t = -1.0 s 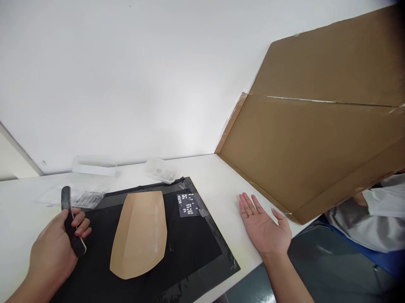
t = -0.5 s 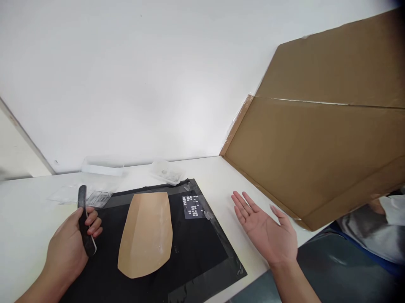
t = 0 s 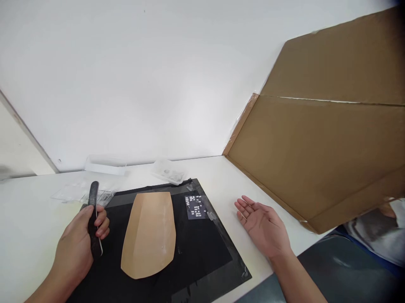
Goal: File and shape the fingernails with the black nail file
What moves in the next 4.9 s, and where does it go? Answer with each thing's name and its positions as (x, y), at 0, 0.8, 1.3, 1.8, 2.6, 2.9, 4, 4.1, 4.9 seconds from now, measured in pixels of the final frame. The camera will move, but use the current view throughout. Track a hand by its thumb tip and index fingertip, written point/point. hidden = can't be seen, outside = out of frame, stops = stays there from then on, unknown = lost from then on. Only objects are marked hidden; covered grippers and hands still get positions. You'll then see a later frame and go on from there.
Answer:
black nail file: (93, 220) hidden hidden (138, 228) (138, 228) stops
clear artificial nail tip: hidden (167, 208) (160, 212) (158, 210) (156, 211) (158, 208) (154, 210) (152, 214) (149, 222)
right hand: (256, 201)/(245, 196) (170, 207)/(174, 209) (160, 217)/(169, 216) (159, 214)/(160, 213) (160, 212)/(162, 215) (160, 211)/(162, 215) (159, 213)/(160, 220) (159, 215)/(158, 222) (158, 216)/(159, 225)

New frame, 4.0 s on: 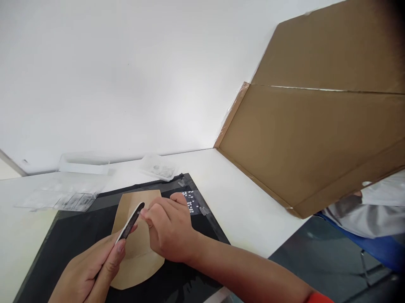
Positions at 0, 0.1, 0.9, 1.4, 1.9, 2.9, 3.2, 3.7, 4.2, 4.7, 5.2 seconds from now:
black nail file: (123, 236) (122, 237) (123, 238) (125, 239) (124, 239) (124, 238) (122, 237) (122, 236) (120, 233) (88, 228) (67, 225)
clear artificial nail tip: (140, 213) (138, 218) (134, 228) (135, 227) (135, 227) (140, 216) (136, 222) (136, 220) (156, 194) hidden hidden
left hand: (125, 251)/(135, 231) (126, 251)/(136, 231) (126, 246)/(131, 255) (127, 245)/(127, 265) (127, 245)/(126, 266) (128, 242)/(141, 237) (127, 243)/(127, 265) (126, 245)/(136, 245) (124, 242)/(134, 232) (90, 223)/(105, 215) (70, 215)/(86, 211)
right hand: (146, 216)/(147, 224) (145, 218)/(145, 226) (144, 220)/(146, 230) (146, 216)/(149, 228) (146, 217)/(147, 228) (146, 213)/(149, 222) (146, 217)/(145, 226) (144, 217)/(142, 224) (159, 196)/(159, 198) (191, 171)/(180, 176) (195, 168)/(189, 169)

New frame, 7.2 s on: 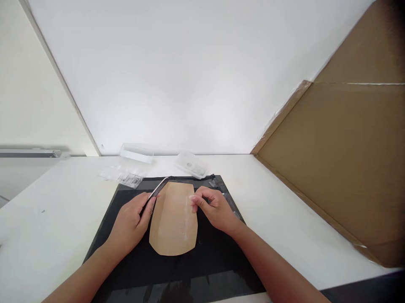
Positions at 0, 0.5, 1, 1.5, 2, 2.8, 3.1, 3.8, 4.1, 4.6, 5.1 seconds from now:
black nail file: (152, 195) (153, 198) (154, 198) (154, 198) (159, 200) (160, 201) (163, 203) (167, 210) stops
clear artificial nail tip: (191, 197) (188, 195) (187, 198) hidden hidden (182, 202) (179, 201) (176, 202) (174, 201) (174, 206) (173, 205)
left hand: (155, 200)/(158, 201) (156, 202)/(161, 193) (156, 203)/(162, 195) (156, 203)/(161, 196) (159, 206)/(163, 198) (160, 207)/(164, 206) (162, 209)/(168, 210) (166, 216)/(170, 223) (165, 216)/(171, 220) (165, 216)/(164, 230) (166, 216)/(170, 222)
right hand: (191, 194)/(194, 209) (190, 198)/(187, 198) (190, 197)/(187, 195) (195, 191)/(193, 200) (186, 222)/(187, 216) (184, 203)/(183, 203) (180, 203)/(179, 201) (180, 205)/(178, 204) (179, 205)/(176, 206) (178, 204)/(183, 213) (178, 202)/(183, 211)

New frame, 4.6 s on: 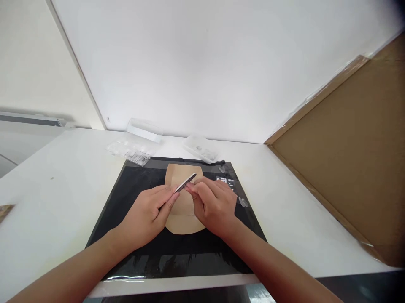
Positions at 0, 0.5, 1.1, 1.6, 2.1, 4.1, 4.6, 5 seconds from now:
black nail file: (177, 190) (177, 190) (182, 188) (187, 186) hidden (182, 163) stops
brown paper tray: (185, 199) (185, 199) (185, 199) (185, 199) hidden (180, 173) stops
wooden nail stand with metal pegs: (4, 212) (4, 212) (4, 212) (4, 212) (4, 212) (4, 212) (68, 213) (124, 214)
clear artificial nail tip: (187, 187) (185, 185) (203, 170) (226, 161) (227, 163) (236, 160) stops
left hand: (178, 195)/(176, 208) (178, 195)/(182, 202) (176, 196)/(187, 184) (189, 189)/(192, 179) unknown
right hand: (192, 184)/(195, 194) (191, 183)/(195, 192) (206, 172)/(206, 177) (228, 163)/(226, 164) (228, 165)/(227, 167) (239, 160)/(235, 164) stops

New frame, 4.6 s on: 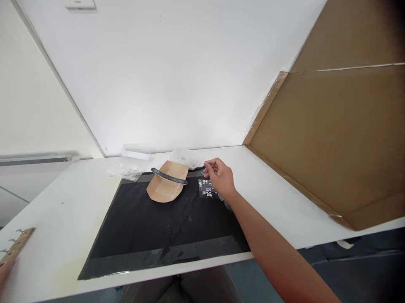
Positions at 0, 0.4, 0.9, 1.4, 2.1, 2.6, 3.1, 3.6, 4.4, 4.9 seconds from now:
wooden nail stand with metal pegs: (99, 232) (145, 221) (184, 211) (182, 213) (181, 211) stops
clear artificial nail tip: (205, 162) (205, 162) (204, 163) (197, 168) (192, 175) (191, 175) (191, 176) (190, 178) (190, 179) (186, 181)
right hand: (206, 163)/(206, 165) (205, 162)/(206, 165) (204, 164)/(204, 166) (197, 169)/(199, 169) (192, 175)/(194, 174) (191, 176)/(196, 176) (190, 178)/(194, 178) (190, 179)/(193, 180) (189, 181)/(193, 181) (187, 184)/(190, 183)

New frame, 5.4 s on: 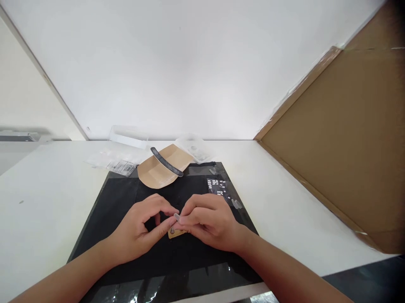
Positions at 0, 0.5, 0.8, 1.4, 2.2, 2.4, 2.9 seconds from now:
clear artificial nail tip: (177, 216) (178, 218) (178, 220) (177, 225) (172, 230) stops
left hand: (173, 219)/(180, 217) (174, 219)/(181, 218) (178, 221)/(182, 224) (176, 217)/(174, 231) (159, 202)/(166, 214) (158, 201)/(166, 206) (161, 203)/(164, 198)
right hand: (179, 225)/(185, 226) (177, 223)/(190, 226) (173, 231)/(185, 222) (174, 241)/(178, 219) (167, 244)/(175, 222) (168, 243)/(176, 223) (170, 233)/(177, 226)

